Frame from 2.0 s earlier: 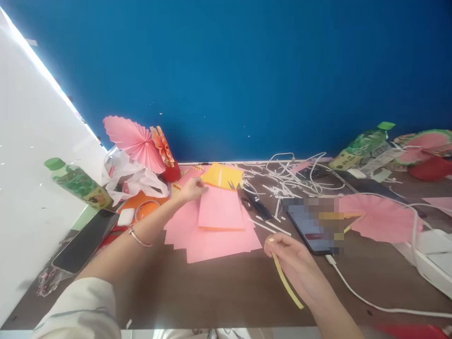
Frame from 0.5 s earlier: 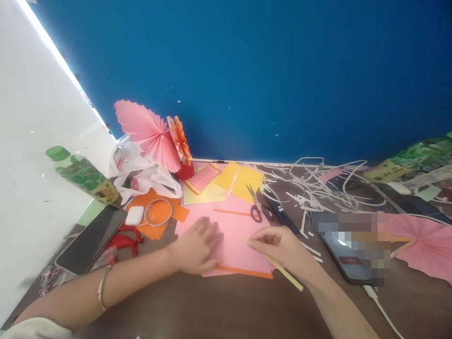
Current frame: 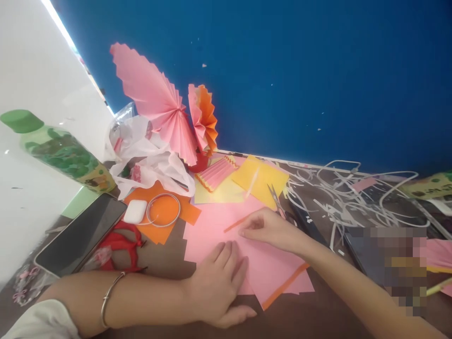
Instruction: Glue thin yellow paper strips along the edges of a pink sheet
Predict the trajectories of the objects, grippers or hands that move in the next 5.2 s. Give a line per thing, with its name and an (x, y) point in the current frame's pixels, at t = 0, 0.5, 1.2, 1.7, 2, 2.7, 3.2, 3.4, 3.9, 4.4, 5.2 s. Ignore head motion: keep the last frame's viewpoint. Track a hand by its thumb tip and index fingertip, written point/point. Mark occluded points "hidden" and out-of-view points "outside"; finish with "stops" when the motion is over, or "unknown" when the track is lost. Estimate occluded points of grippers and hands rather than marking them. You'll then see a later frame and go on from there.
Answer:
pink sheet with orange edges: (265, 261) (260, 257) (257, 260) (258, 262) (259, 263) (262, 263) (263, 259) (264, 258) (263, 258) (261, 259) (258, 252)
thin yellow paper strip: hidden hidden (226, 234) (226, 234) (226, 234) (228, 233) (232, 231) (232, 230) (232, 230) (236, 227) (245, 224)
left hand: (250, 312)/(245, 257) (249, 310)/(242, 255) (248, 304)/(241, 253) (247, 304)/(242, 254) (248, 309)/(243, 256) (247, 309)/(243, 256) (247, 311)/(244, 256) (247, 312)/(244, 256) (248, 313)/(244, 257) (240, 279)/(232, 241) (242, 292)/(233, 249)
right hand: (241, 232)/(243, 237) (228, 232)/(232, 238) (227, 231)/(234, 239) (226, 230)/(231, 237) (226, 231)/(230, 236) (232, 233)/(234, 238) (238, 229)/(237, 231) (237, 226)/(238, 230) (239, 226)/(241, 231) (240, 223)/(241, 225) (247, 217)/(250, 217)

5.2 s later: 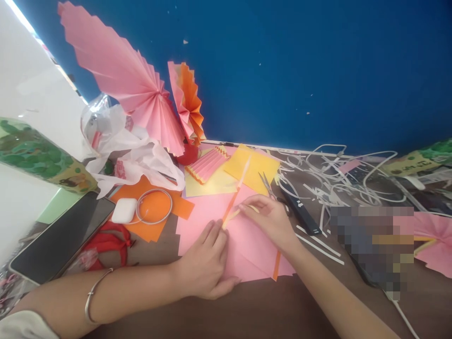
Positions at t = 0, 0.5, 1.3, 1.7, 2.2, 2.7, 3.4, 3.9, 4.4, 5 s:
thin yellow paper strip: (238, 213) (236, 213) (233, 209) (233, 208) (233, 207) (233, 207) (236, 207) (237, 208) (255, 288) (255, 288)
left hand: (238, 280)/(228, 239) (237, 284)/(228, 240) (237, 285)/(228, 242) (232, 268)/(234, 229) (233, 272)/(232, 230) (234, 271)/(232, 230) (233, 272)/(233, 230) (234, 272)/(232, 230) (234, 270)/(233, 233) (234, 268)/(233, 234)
right hand: (240, 206)/(243, 205) (238, 206)/(243, 203) (236, 205)/(241, 205) (237, 205)/(240, 206) (240, 201)/(241, 203) (238, 202)/(243, 198) (244, 195)/(244, 198) (246, 191)/(250, 189) (253, 181)/(241, 178) (258, 172)/(255, 175)

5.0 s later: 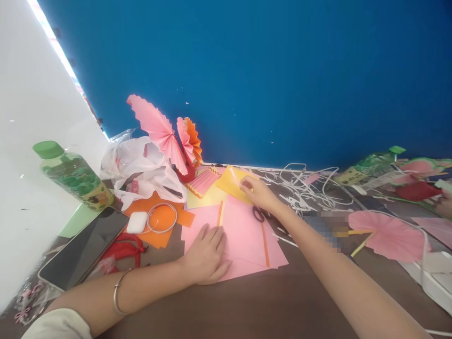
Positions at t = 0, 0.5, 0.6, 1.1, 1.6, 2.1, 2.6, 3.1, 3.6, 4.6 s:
pink sheet with orange edges: (243, 230) (225, 228) (231, 229) (237, 227) stops
thin yellow paper strip: (237, 182) (254, 212) (248, 222) (229, 232) (227, 228) (226, 224) (241, 215) (240, 215) (222, 220) (218, 226)
white tape backing strip: hidden (250, 193) (247, 203) (233, 208) (241, 203) (270, 204) hidden hidden hidden hidden
left hand: (231, 262)/(228, 236) (230, 264)/(231, 247) (228, 251)/(230, 238) (225, 239)/(224, 240) (222, 240)/(219, 235) (224, 234)/(218, 234) (227, 236)/(224, 241) (227, 239)/(229, 249) (224, 232)/(227, 243) (219, 237)/(222, 248)
right hand: (242, 185)/(241, 188) (249, 199)/(250, 200) (244, 206)/(244, 206) (231, 212)/(230, 213) (238, 202)/(237, 203) (226, 222)/(224, 207) (235, 214)/(241, 208) (234, 214)/(238, 208) (231, 234)/(225, 234) (229, 237)/(220, 233)

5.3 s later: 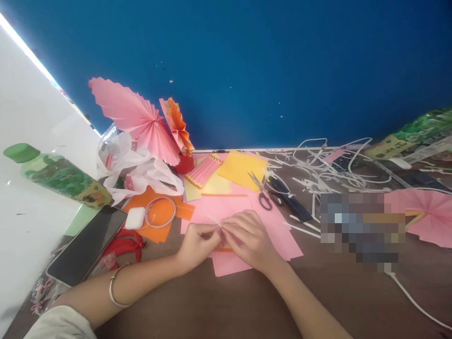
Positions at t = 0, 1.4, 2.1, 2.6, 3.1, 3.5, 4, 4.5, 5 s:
thin yellow paper strip: (217, 221) (220, 226) (209, 212) (234, 210) (238, 209) (236, 197) (239, 204) (237, 207) (236, 207)
left hand: (220, 231)/(220, 247) (220, 232)/(221, 246) (215, 223)/(220, 219) (207, 215)/(205, 208) (210, 207)/(210, 221) (233, 206)/(234, 214) (238, 214)/(241, 215) stops
right hand: (229, 229)/(222, 230) (228, 228)/(222, 232) (237, 218)/(236, 222) (260, 207)/(258, 210) (261, 205)/(259, 208) (272, 182)/(275, 172) (245, 216)/(239, 214) (246, 219)/(239, 218) (247, 216)/(242, 219)

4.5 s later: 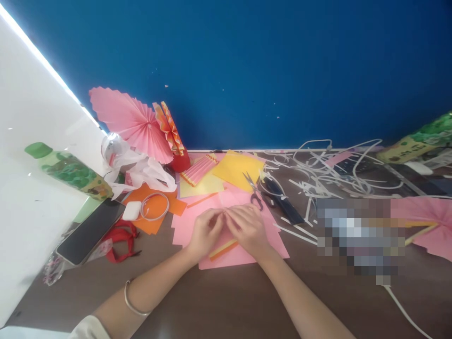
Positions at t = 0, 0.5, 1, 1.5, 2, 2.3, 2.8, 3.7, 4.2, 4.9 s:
thin yellow paper strip: (223, 204) (223, 205) (223, 209) (225, 208) (221, 210) (218, 210) (215, 213) (229, 203) (241, 205) (257, 216)
left hand: (222, 215)/(228, 214) (223, 215)/(228, 215) (225, 216)/(229, 217) (221, 216)/(222, 220) (207, 215)/(205, 219) (201, 214)/(200, 217) (199, 213)/(203, 213) (201, 212)/(208, 206) (210, 214)/(209, 215) (221, 224)/(223, 222)
right hand: (230, 216)/(224, 215) (231, 214)/(226, 216) (230, 215)/(226, 217) (244, 206)/(240, 208) (263, 197)/(260, 197) (286, 192)/(281, 191) (310, 194)/(312, 186) (249, 206)/(246, 196) (263, 204)/(264, 202) (280, 208)/(282, 206)

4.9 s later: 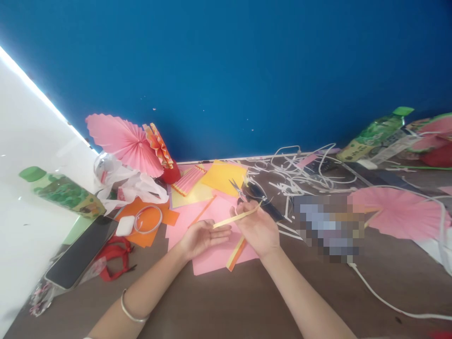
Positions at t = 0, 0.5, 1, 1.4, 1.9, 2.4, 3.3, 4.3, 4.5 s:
pink sheet with orange edges: (221, 227) (221, 227) (221, 227) (221, 227) (221, 227) (221, 227) (219, 235) (213, 231) (213, 231)
thin yellow paper strip: (240, 217) (239, 218) (239, 218) (237, 219) (241, 215) (264, 213) (216, 221) (198, 226) (197, 226)
left hand: (211, 228)/(213, 226) (213, 230)/(213, 230) (215, 232)/(215, 232) (216, 233)/(216, 232) (216, 232)/(216, 232) (213, 234)/(229, 247) (216, 275)/(209, 240) (212, 277)/(208, 240) (211, 275)/(208, 240)
right hand: (256, 207)/(258, 205) (256, 207)/(258, 209) (257, 199)/(254, 207) (252, 199)/(254, 206) (263, 196)/(257, 205) (273, 204)/(274, 200) (214, 221)/(213, 225) (201, 224)/(199, 228) (201, 224)/(198, 231)

